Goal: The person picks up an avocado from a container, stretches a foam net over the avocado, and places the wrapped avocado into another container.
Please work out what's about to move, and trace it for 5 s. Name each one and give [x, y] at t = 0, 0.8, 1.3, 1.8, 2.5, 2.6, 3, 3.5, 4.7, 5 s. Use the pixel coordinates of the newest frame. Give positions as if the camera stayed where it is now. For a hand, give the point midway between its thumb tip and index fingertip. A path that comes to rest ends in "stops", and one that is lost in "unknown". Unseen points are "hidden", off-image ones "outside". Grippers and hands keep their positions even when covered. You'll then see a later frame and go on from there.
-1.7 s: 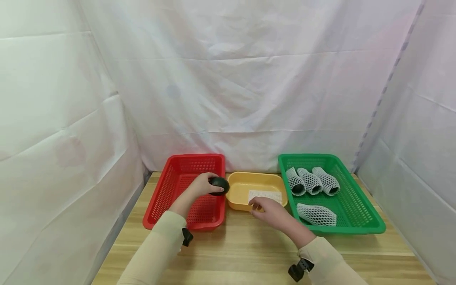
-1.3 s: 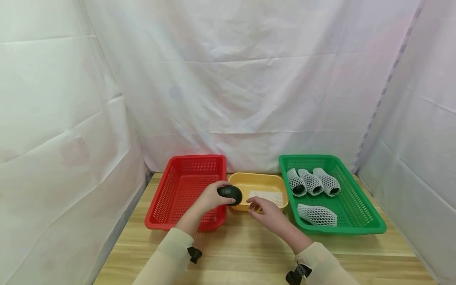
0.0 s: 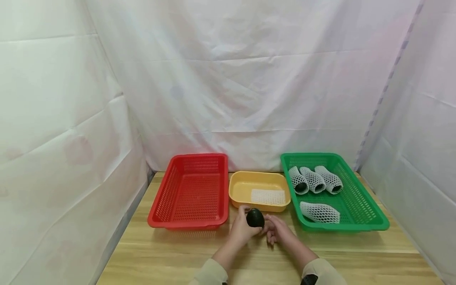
left hand: [257, 220] [255, 223] [252, 224] [251, 221] [247, 216] [246, 216] [245, 217] [244, 221] [252, 222] [259, 219]
right hand: [263, 218] [262, 220] [266, 220] [266, 219] [268, 217] [267, 217] [268, 218] [268, 220] [268, 216] [267, 208]

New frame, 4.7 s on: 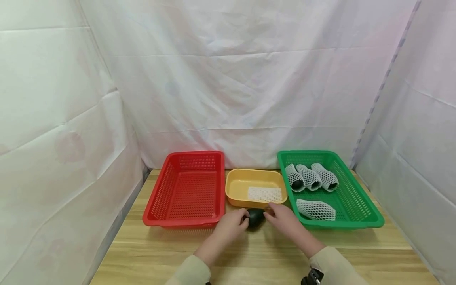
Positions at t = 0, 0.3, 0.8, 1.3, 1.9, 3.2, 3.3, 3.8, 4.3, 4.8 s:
dark green avocado: [255, 218] [257, 217] [260, 217] [259, 219] [259, 218] [259, 220] [259, 220] [259, 221] [242, 206] [246, 207]
white foam net sleeve: [264, 194] [264, 194] [264, 194] [259, 193] [258, 192] [257, 181] [258, 181] [271, 192] [273, 203] [266, 206]
left hand: [249, 220] [255, 217] [259, 219] [259, 221] [259, 222] [261, 222] [261, 222] [261, 220] [239, 205] [245, 207]
right hand: [264, 214] [263, 206] [262, 199] [262, 198] [262, 197] [260, 184] [262, 185] [275, 196] [277, 205] [267, 208]

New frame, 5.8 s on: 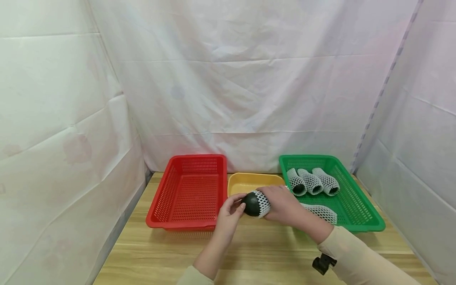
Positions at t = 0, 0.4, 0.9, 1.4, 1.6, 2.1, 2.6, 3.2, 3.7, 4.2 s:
dark green avocado: [255, 203] [254, 202] [250, 202] [256, 199] [258, 202] [249, 195] [248, 197] [256, 198] [262, 198] [276, 203]
white foam net sleeve: [264, 203] [261, 201] [254, 199] [259, 196] [259, 198] [246, 188] [246, 189] [255, 189] [260, 190] [272, 196]
left hand: [246, 200] [247, 199] [249, 200] [237, 196] [251, 202] [245, 193] [238, 190] [246, 195] [251, 199] [263, 208]
right hand: [258, 205] [256, 204] [247, 202] [252, 199] [253, 201] [255, 208] [258, 203] [266, 197] [263, 201] [275, 203]

